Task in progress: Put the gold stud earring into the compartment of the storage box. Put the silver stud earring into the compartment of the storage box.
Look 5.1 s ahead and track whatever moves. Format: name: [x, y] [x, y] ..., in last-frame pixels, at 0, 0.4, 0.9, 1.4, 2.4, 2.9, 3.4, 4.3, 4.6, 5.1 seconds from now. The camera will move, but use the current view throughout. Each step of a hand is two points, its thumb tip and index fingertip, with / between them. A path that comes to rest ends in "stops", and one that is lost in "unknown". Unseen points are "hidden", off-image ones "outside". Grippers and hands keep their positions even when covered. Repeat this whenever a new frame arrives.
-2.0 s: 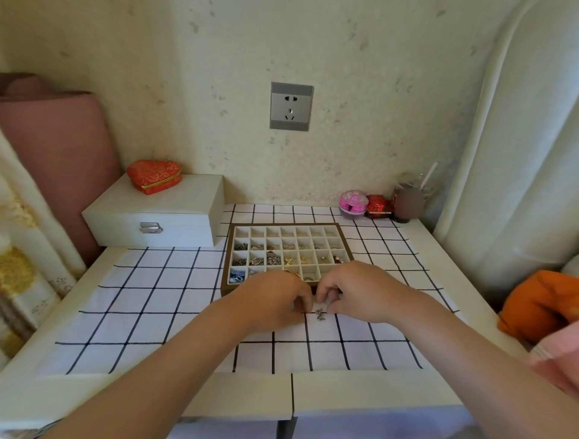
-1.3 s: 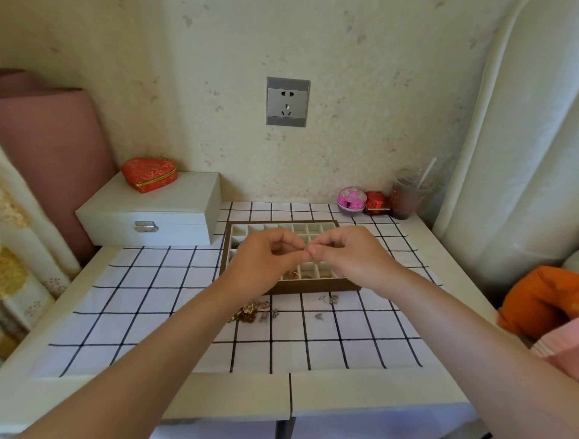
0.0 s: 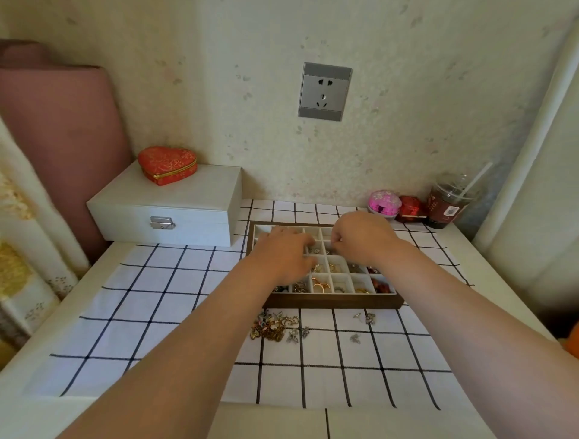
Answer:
small silver stud earring: [355, 339] [355, 339] [355, 339] [355, 339] [348, 293] [344, 226] [333, 226] hidden hidden hidden
left hand: [319, 256]/[315, 239] [317, 256]/[314, 238] [319, 256]/[314, 238] [317, 259]/[320, 241] [352, 301]/[351, 293] [347, 232]/[341, 227] [313, 229]/[315, 222] [315, 262]/[316, 239] [331, 279]/[335, 270] [355, 319]/[363, 291]
right hand: [336, 239]/[337, 249] [331, 243]/[333, 252] [336, 239]/[338, 246] [347, 236]/[340, 231] [347, 296]/[348, 298] [347, 223]/[342, 225] [334, 221]/[332, 226] [336, 244]/[331, 248] [346, 273]/[342, 275] [370, 320]/[357, 315]

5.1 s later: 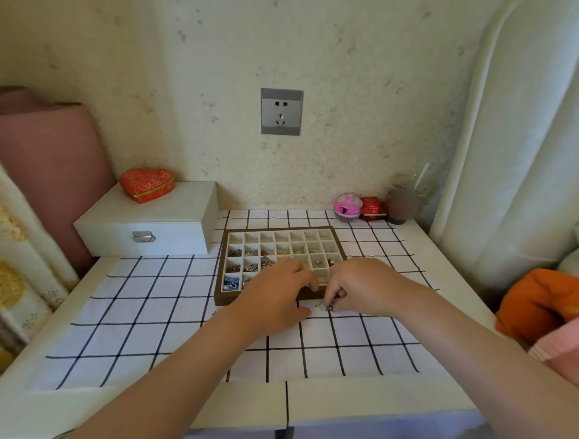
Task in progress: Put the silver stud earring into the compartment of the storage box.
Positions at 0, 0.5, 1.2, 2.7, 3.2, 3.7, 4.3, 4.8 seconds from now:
sparkly stud earring: [329, 309] [321, 302] [289, 239] hidden hidden hidden hidden hidden
silver stud earring: [272, 321] [272, 321] [272, 321] [272, 321] [272, 321] [272, 321] [254, 290] [245, 250]
left hand: [315, 306]/[321, 282] [325, 307]/[321, 295] [289, 241]/[288, 240] [236, 259]/[233, 247] [238, 256]/[234, 235] [246, 296]/[251, 286] [251, 292]/[256, 290] [242, 250]/[241, 245]
right hand: [329, 307]/[318, 304] [319, 303]/[317, 306] [289, 237]/[289, 236] [233, 234]/[231, 235] [243, 225]/[241, 226] [267, 299]/[254, 302] [256, 304]/[254, 304] [244, 256]/[244, 247]

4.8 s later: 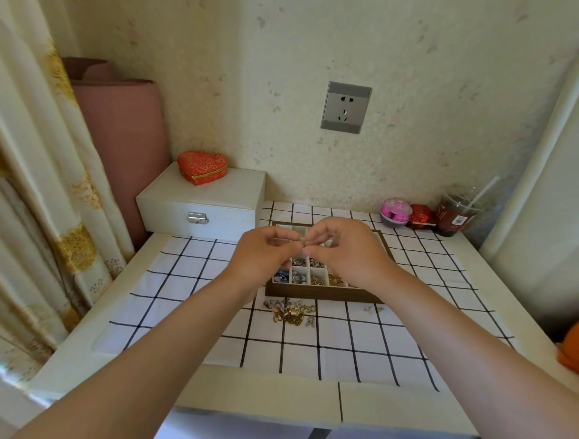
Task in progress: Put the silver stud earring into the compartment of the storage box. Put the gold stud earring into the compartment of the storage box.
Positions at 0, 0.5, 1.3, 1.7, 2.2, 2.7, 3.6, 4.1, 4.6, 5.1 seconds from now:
silver stud earring: [302, 243] [298, 233] hidden hidden hidden hidden hidden hidden hidden hidden
silver stud earring: [309, 321] [309, 321] [309, 321] [309, 321] [309, 322] [305, 312] [299, 208] [296, 223] hidden hidden
left hand: [301, 243]/[300, 238] [272, 239]/[275, 229] [268, 243]/[269, 236] [280, 245]/[283, 237] [306, 314]/[306, 304] [302, 306]/[308, 304] [298, 208]/[302, 208] [286, 219]/[293, 219] [287, 245]/[291, 237] [288, 244]/[294, 238]
right hand: [303, 250]/[303, 241] [297, 230]/[294, 232] [284, 227]/[284, 234] [299, 237]/[290, 240] [311, 323]/[301, 318] [307, 312]/[306, 313] [303, 207]/[296, 206] [300, 227]/[300, 233] [299, 243]/[300, 250] [301, 239]/[305, 244]

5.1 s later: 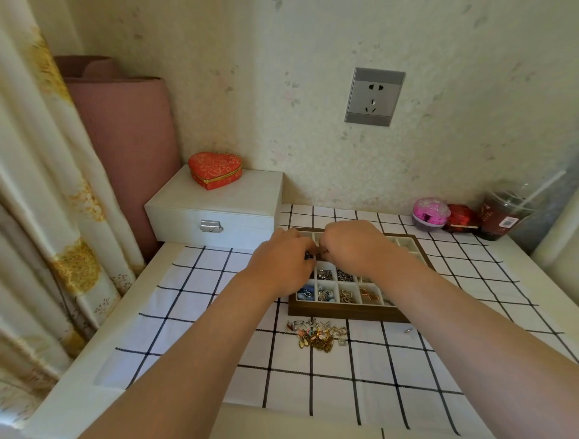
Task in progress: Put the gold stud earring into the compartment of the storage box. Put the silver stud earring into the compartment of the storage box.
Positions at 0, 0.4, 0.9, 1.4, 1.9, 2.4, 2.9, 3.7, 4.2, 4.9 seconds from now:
small metal stud earring: hidden hidden hidden hidden hidden [298, 322] [302, 298] [357, 196] [360, 190] [350, 211]
left hand: [312, 255]/[318, 247] [312, 257]/[316, 245] [311, 258]/[317, 244] [311, 258]/[313, 245] [297, 322]/[300, 311] [286, 326]/[286, 327] [306, 313]/[305, 293] [360, 202]/[356, 197] [365, 193]/[361, 188] [326, 247]/[330, 242]
right hand: [326, 248]/[330, 253] [337, 246]/[322, 260] [330, 248]/[316, 258] [332, 238]/[317, 245] [313, 307]/[299, 310] [299, 309]/[298, 319] [307, 287]/[301, 297] [355, 197]/[350, 192] [360, 193]/[351, 185] [354, 211]/[348, 209]

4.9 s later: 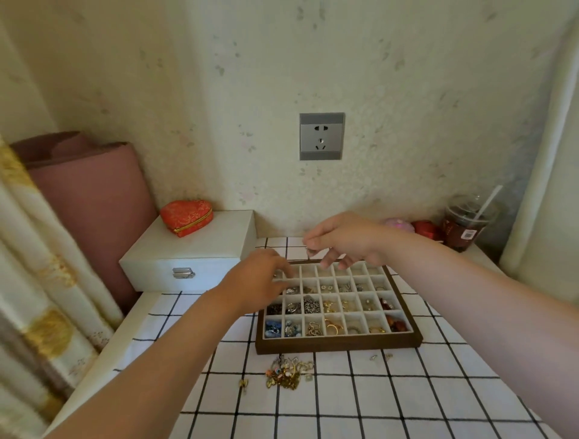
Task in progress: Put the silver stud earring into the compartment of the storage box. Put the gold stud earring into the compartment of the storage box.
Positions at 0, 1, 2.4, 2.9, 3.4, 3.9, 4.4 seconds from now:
gold stud earring: hidden hidden hidden [270, 373] [262, 354] [297, 267] [313, 313]
left hand: [290, 282]/[294, 276] [294, 292]/[292, 264] [279, 345]/[270, 336] [262, 378]/[262, 381] [267, 365]/[269, 358] [293, 268]/[295, 274] [315, 321]/[314, 316]
right hand: [309, 245]/[305, 243] [295, 262]/[297, 270] [279, 343]/[270, 354] [293, 361]/[279, 360] [263, 350]/[259, 363] [302, 267]/[299, 264] [311, 307]/[312, 316]

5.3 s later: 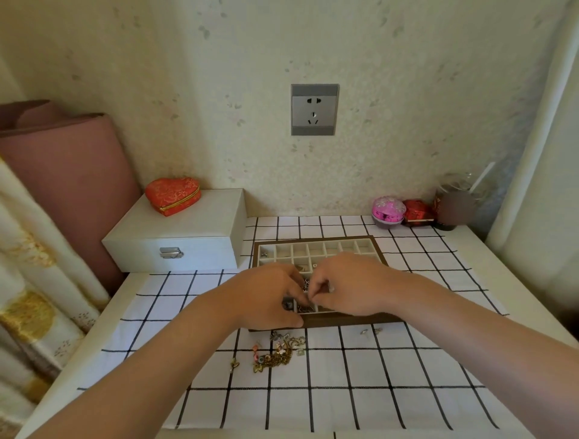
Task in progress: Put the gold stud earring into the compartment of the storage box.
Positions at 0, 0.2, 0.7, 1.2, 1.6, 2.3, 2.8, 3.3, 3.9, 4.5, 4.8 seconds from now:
tiny stud earring: hidden hidden hidden [297, 343] [318, 266] [358, 206] [363, 223] [366, 237] [365, 247] [322, 231] [296, 221]
left hand: [305, 319]/[318, 302] [296, 325]/[307, 308] [290, 330]/[293, 324] [298, 337]/[300, 331] [319, 270]/[321, 264] [355, 202]/[357, 206] [363, 219]/[361, 226] [357, 243]/[357, 235] [345, 253]/[345, 236] [332, 252]/[334, 230] [298, 226]/[295, 219]
right hand: [312, 295]/[307, 303] [314, 308]/[295, 311] [301, 332]/[302, 340] [298, 332]/[297, 333] [319, 263]/[315, 267] [360, 211]/[355, 209] [363, 222]/[363, 225] [367, 236]/[366, 240] [371, 241]/[360, 246] [349, 245]/[346, 251] [299, 217]/[299, 223]

